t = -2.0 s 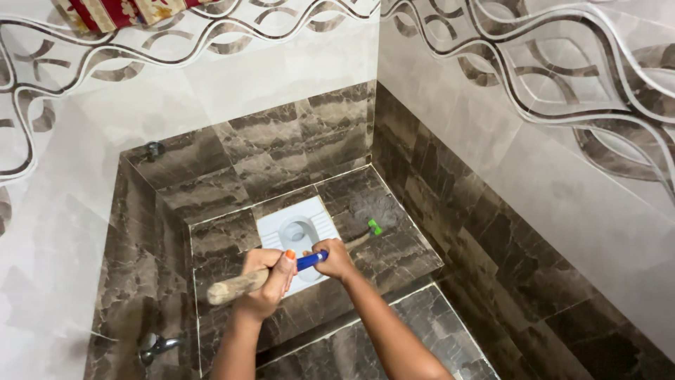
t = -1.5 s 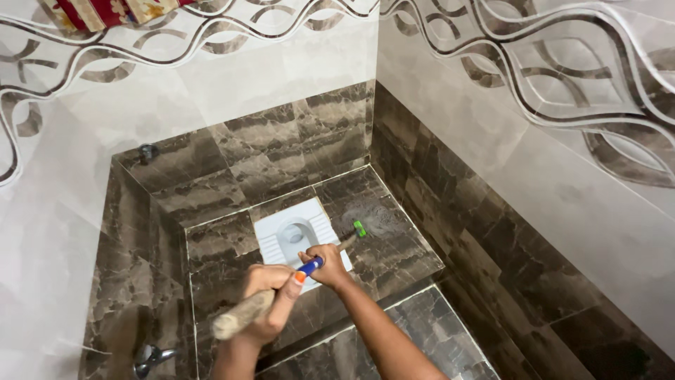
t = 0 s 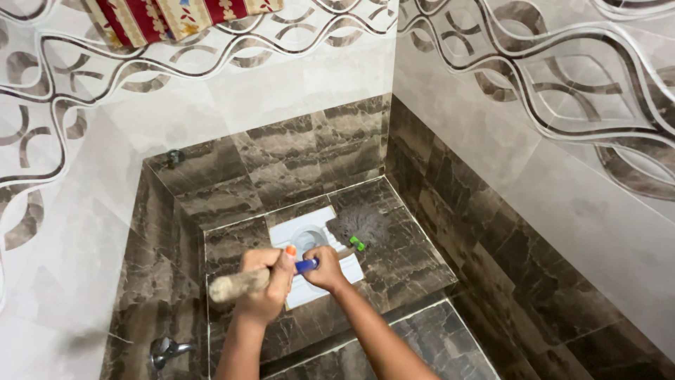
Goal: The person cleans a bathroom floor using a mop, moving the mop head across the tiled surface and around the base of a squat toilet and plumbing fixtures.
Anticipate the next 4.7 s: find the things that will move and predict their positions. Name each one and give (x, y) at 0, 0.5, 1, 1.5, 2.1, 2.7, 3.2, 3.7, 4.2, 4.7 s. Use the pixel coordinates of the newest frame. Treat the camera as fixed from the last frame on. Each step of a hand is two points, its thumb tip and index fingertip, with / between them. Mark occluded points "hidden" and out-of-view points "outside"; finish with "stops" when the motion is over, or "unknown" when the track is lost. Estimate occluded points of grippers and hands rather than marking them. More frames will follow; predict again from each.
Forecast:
mop with wooden and blue handle and grey string head: (312, 264) (308, 252) (303, 238) (318, 233) (304, 242) (300, 257) (325, 248) (336, 240) (328, 248) (317, 267)
left hand: (291, 252)/(291, 280) (297, 253)/(282, 276) (286, 235)/(278, 260) (324, 244)/(313, 259) (282, 235)/(280, 263) (250, 232)/(257, 262) (298, 244)/(306, 262) (320, 243)/(325, 257) (297, 240)/(303, 262) (258, 241)/(266, 273)
right hand: (304, 265)/(313, 268) (291, 249)/(313, 259) (286, 238)/(307, 247) (302, 235)/(319, 240) (296, 242)/(304, 247) (296, 256)/(298, 257) (314, 243)/(326, 251) (322, 235)/(335, 245) (315, 243)/(328, 250) (304, 270)/(317, 271)

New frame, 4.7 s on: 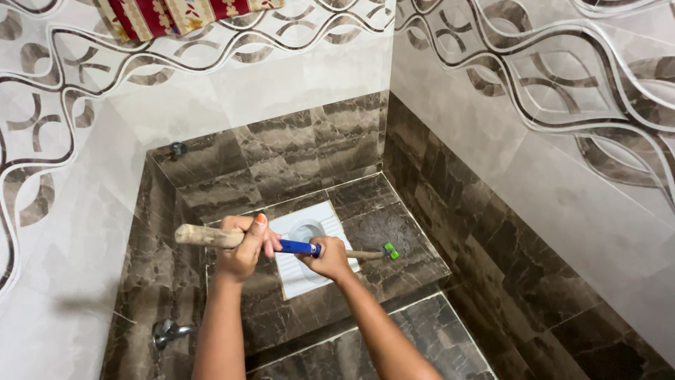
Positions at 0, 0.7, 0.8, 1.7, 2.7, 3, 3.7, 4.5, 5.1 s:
mop with wooden and blue handle and grey string head: (313, 249) (343, 239) (346, 234) (329, 247) (336, 264) (338, 257) (337, 249) (320, 266) (328, 250)
left hand: (261, 218)/(267, 248) (320, 238)/(323, 255) (328, 237)/(331, 251) (280, 234)/(285, 257) (299, 244)/(304, 270) (311, 246)/(316, 272) (319, 246)/(327, 258) (306, 244)/(306, 270) (321, 245)/(324, 260)
right hand: (301, 256)/(314, 257) (333, 235)/(343, 244) (336, 233)/(345, 241) (319, 241)/(329, 252) (330, 266)/(336, 268) (330, 256)/(340, 263) (328, 249)/(337, 257) (312, 271)/(320, 274) (316, 253)/(327, 257)

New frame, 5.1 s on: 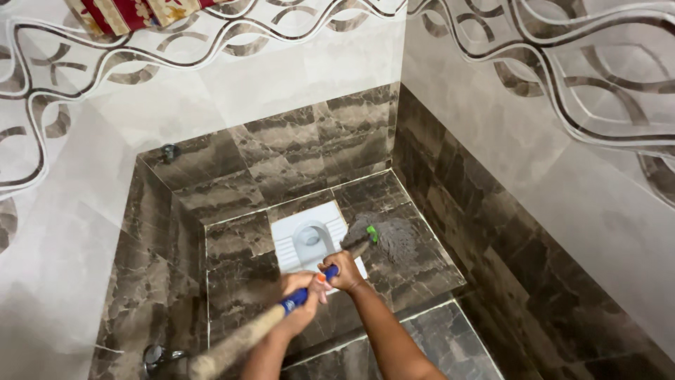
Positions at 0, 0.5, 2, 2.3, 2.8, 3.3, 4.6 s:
mop with wooden and blue handle and grey string head: (332, 271) (335, 266) (340, 276) (352, 263) (347, 262) (337, 293) (362, 278)
left hand: (323, 275)/(327, 291) (330, 280)/(332, 289) (326, 287)/(332, 295) (345, 281)/(346, 284) (333, 275)/(337, 282) (310, 289)/(318, 300) (342, 294)/(348, 295)
right hand: (319, 268)/(332, 272) (322, 264)/(334, 268) (326, 279)/(342, 274) (339, 255)/(350, 260) (333, 255)/(345, 261) (324, 280)/(335, 289) (351, 273)/(361, 277)

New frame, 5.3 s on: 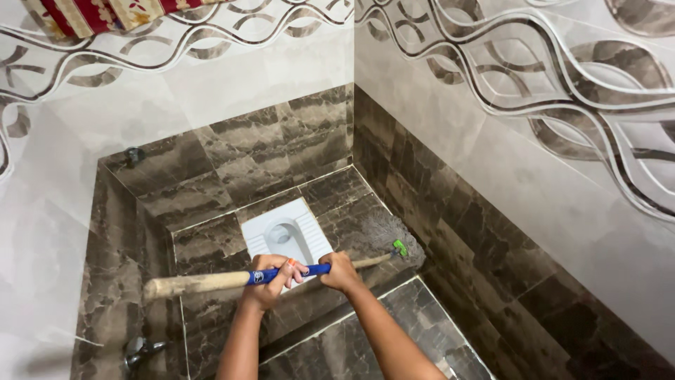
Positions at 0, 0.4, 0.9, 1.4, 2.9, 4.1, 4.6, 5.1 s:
mop with wooden and blue handle and grey string head: (324, 268) (329, 272) (342, 250) (340, 258) (343, 299) (351, 310) (312, 331) (284, 335)
left hand: (294, 262)/(303, 272) (299, 264)/(307, 276) (324, 252)/(330, 257) (322, 255)/(327, 266) (318, 304)/(327, 313) (345, 328)/(343, 320) (291, 358)/(294, 352) (259, 361)/(261, 357)
right hand: (324, 271)/(323, 270) (328, 275)/(327, 273) (337, 257)/(340, 255) (333, 260)/(334, 260) (339, 298)/(344, 295) (354, 311)/(354, 297) (319, 330)/(322, 316) (292, 334)/(296, 320)

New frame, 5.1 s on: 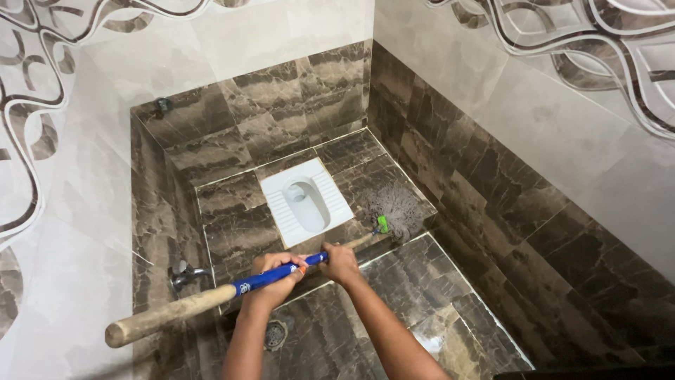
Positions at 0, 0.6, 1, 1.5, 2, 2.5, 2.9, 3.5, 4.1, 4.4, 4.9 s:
mop with wooden and blue handle and grey string head: (319, 258) (349, 251) (350, 254) (330, 258) (324, 260) (326, 244) (335, 238) (309, 235) (333, 213) (332, 230) (378, 231)
left hand: (304, 267)/(305, 264) (337, 269)/(341, 264) (337, 274)/(341, 268) (315, 271)/(317, 266) (310, 271)/(310, 268) (321, 249)/(313, 239) (331, 236)/(319, 229) (310, 228)/(302, 226) (339, 223)/(323, 215) (315, 235)/(299, 211) (372, 250)/(362, 231)
right hand: (321, 264)/(324, 252) (348, 246)/(351, 243) (346, 251)/(353, 245) (322, 256)/(334, 256) (323, 265)/(328, 254) (323, 254)/(325, 240) (329, 241)/(332, 239) (301, 244)/(307, 248) (301, 243)/(289, 237) (318, 223)/(316, 220) (426, 193)/(413, 215)

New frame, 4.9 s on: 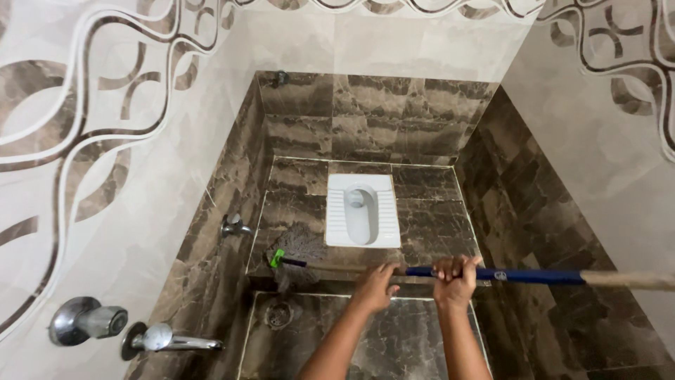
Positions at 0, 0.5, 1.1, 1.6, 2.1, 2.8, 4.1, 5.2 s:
mop with wooden and blue handle and grey string head: (413, 271) (420, 289) (390, 291) (458, 286) (406, 280) (431, 280) (325, 244) (249, 263)
left hand: (398, 286)/(397, 262) (400, 294)/(403, 280) (368, 290)/(373, 279) (426, 288)/(429, 288) (376, 281)/(385, 276) (401, 279)/(409, 275) (317, 243)/(317, 238) (230, 309)/(228, 307)
right hand: (483, 258)/(458, 273) (485, 288)/(464, 300) (431, 283)/(427, 301) (510, 265)/(509, 287) (451, 269)/(449, 287) (479, 268)/(477, 287) (309, 237)/(314, 245) (242, 265)/(258, 267)

